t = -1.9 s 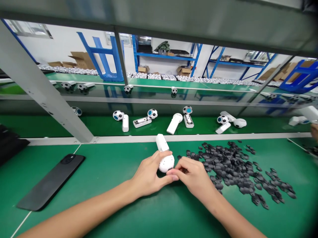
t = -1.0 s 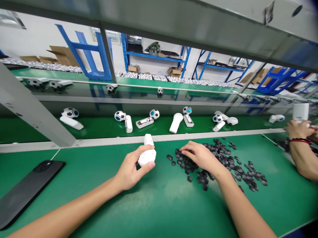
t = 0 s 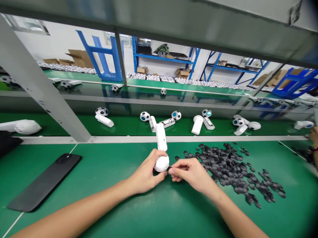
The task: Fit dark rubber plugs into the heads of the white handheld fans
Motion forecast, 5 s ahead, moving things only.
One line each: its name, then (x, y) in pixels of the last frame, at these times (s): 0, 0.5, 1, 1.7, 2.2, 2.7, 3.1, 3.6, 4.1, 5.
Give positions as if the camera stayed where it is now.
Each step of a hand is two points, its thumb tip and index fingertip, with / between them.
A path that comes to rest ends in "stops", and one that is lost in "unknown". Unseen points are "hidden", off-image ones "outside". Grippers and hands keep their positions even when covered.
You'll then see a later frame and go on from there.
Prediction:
white handheld fan: (161, 149) (164, 152) (162, 151) (159, 149) (163, 150) (170, 156) (167, 150) (128, 116) (181, 123) (181, 123)
left hand: (164, 172)/(168, 159) (172, 179)/(171, 165) (167, 167)/(168, 163) (164, 165)/(163, 143) (166, 170)/(166, 157) (166, 173)/(174, 161) (170, 171)/(171, 159) (135, 126)/(132, 122) (118, 149)/(118, 138) (72, 168)/(61, 158)
right hand: (169, 171)/(169, 174) (165, 172)/(169, 177) (184, 154)/(183, 164) (185, 165)/(189, 166) (171, 167)/(172, 169) (167, 169)/(171, 172) (167, 163)/(172, 170) (173, 163)/(170, 166) (173, 170)/(169, 173) (180, 165)/(176, 168)

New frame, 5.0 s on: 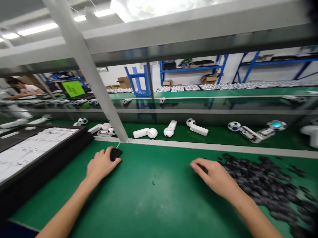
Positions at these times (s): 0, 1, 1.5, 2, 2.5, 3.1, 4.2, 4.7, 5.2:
white handheld fan: (146, 133) (163, 127) (175, 162) (176, 178) (177, 181) (176, 178) (174, 170) (183, 162) (185, 164)
dark rubber plug: hidden hidden (196, 165) (183, 165) (184, 165) hidden hidden hidden hidden
left hand: (118, 156)/(113, 150) (173, 126)/(167, 127) (184, 145)/(185, 150) (181, 150)/(184, 153) (191, 169)/(185, 154) (188, 161)/(184, 152) (188, 163)/(184, 150) (192, 175)/(187, 152) (195, 177)/(190, 157)
right hand: (194, 166)/(191, 170) (213, 176)/(212, 176) (197, 166)/(197, 170) (184, 164)/(185, 167) (187, 166)/(187, 170) (202, 159)/(196, 157) (195, 164)/(193, 166) (186, 167)/(191, 173) (188, 170)/(188, 152)

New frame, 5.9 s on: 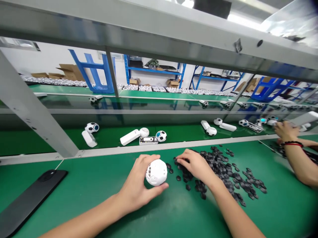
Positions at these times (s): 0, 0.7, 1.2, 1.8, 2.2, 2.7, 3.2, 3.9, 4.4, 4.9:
white handheld fan: (156, 173) (149, 162) (149, 163) (151, 165) (150, 164) (151, 167) (147, 163) (146, 156) (150, 158) (152, 159)
dark rubber plug: hidden (162, 170) (158, 175) (157, 177) hidden hidden hidden hidden hidden hidden
dark rubber plug: hidden hidden hidden hidden hidden hidden (168, 166) (157, 175) hidden hidden
left hand: (164, 183)/(160, 158) (157, 175)/(154, 157) (164, 186)/(156, 159) (164, 184)/(156, 161) (158, 176)/(155, 162) (159, 184)/(156, 166) (158, 175)/(154, 160) (163, 183)/(160, 166) (158, 172)/(159, 169) (159, 179)/(152, 151)
right hand: (179, 159)/(176, 160) (164, 169)/(163, 170) (156, 177)/(164, 180) (155, 178)/(166, 182) (171, 162)/(166, 169) (180, 164)/(177, 163) (169, 164)/(171, 167) (156, 176)/(163, 181) (176, 159)/(173, 165) (184, 162)/(183, 165)

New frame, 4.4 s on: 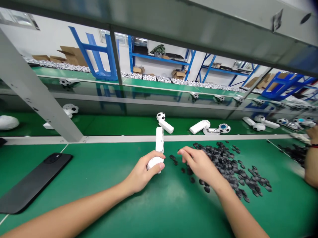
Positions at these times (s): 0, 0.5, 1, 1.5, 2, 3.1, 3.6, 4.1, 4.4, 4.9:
white handheld fan: (158, 149) (160, 150) (158, 151) (163, 153) (165, 153) (168, 149) (162, 117) (190, 121) stops
white handheld fan: (7, 122) (7, 122) (7, 122) (7, 122) (7, 122) (7, 122) (7, 122) (83, 125) (99, 114) (190, 191)
left hand: (164, 163)/(164, 161) (164, 170)/(157, 142) (164, 168)/(162, 156) (164, 168)/(165, 157) (164, 170)/(166, 156) (167, 171)/(169, 153) (158, 124)/(151, 122) (107, 108)/(105, 105) (113, 112)/(111, 109) (171, 151)/(164, 143)
right hand: (182, 152)/(179, 158) (189, 155)/(187, 158) (166, 161)/(166, 165) (162, 165)/(168, 169) (163, 164)/(171, 170) (170, 160)/(164, 154) (190, 159)/(190, 163) (188, 158)/(188, 162) (190, 157)/(192, 161) (188, 165)/(194, 167)

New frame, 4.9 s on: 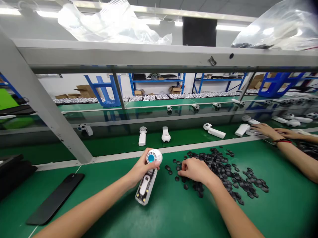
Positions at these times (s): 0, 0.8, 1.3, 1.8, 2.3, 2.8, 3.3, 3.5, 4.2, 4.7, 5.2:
white handheld fan: (149, 176) (146, 181) (149, 183) (150, 182) (147, 184) (148, 182) (147, 166) (149, 168) (143, 167) (140, 157) (149, 164)
left hand: (159, 160)/(156, 154) (157, 167)/(157, 160) (161, 175)/(159, 161) (162, 173)/(159, 162) (160, 173)/(160, 164) (161, 172)/(160, 162) (156, 174)/(154, 156) (162, 183)/(155, 158) (158, 164)/(157, 155) (150, 162)/(146, 148) (157, 178)/(155, 160)
right hand: (181, 172)/(186, 175) (157, 174)/(160, 175) (157, 174)/(160, 179) (160, 173)/(163, 178) (182, 164)/(181, 168) (185, 176)/(187, 179) (158, 170)/(160, 174) (155, 173)/(161, 177) (176, 167)/(177, 176) (185, 181)/(185, 180) (162, 173)/(164, 180)

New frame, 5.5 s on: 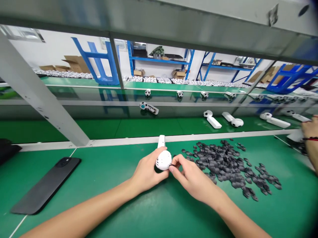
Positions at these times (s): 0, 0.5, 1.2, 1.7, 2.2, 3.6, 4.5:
white handheld fan: (163, 155) (162, 156) (159, 154) (155, 149) (162, 145) (163, 150) (168, 148)
left hand: (167, 170)/(167, 150) (171, 176)/(166, 152) (166, 164)/(162, 151) (158, 151)/(157, 145) (164, 167)/(166, 154) (166, 163)/(166, 159) (168, 169)/(167, 153)
right hand: (172, 167)/(173, 171) (167, 169)/(173, 173) (170, 167)/(167, 168) (194, 159)/(193, 159) (180, 158)/(178, 162) (186, 151)/(184, 155) (170, 162)/(173, 164)

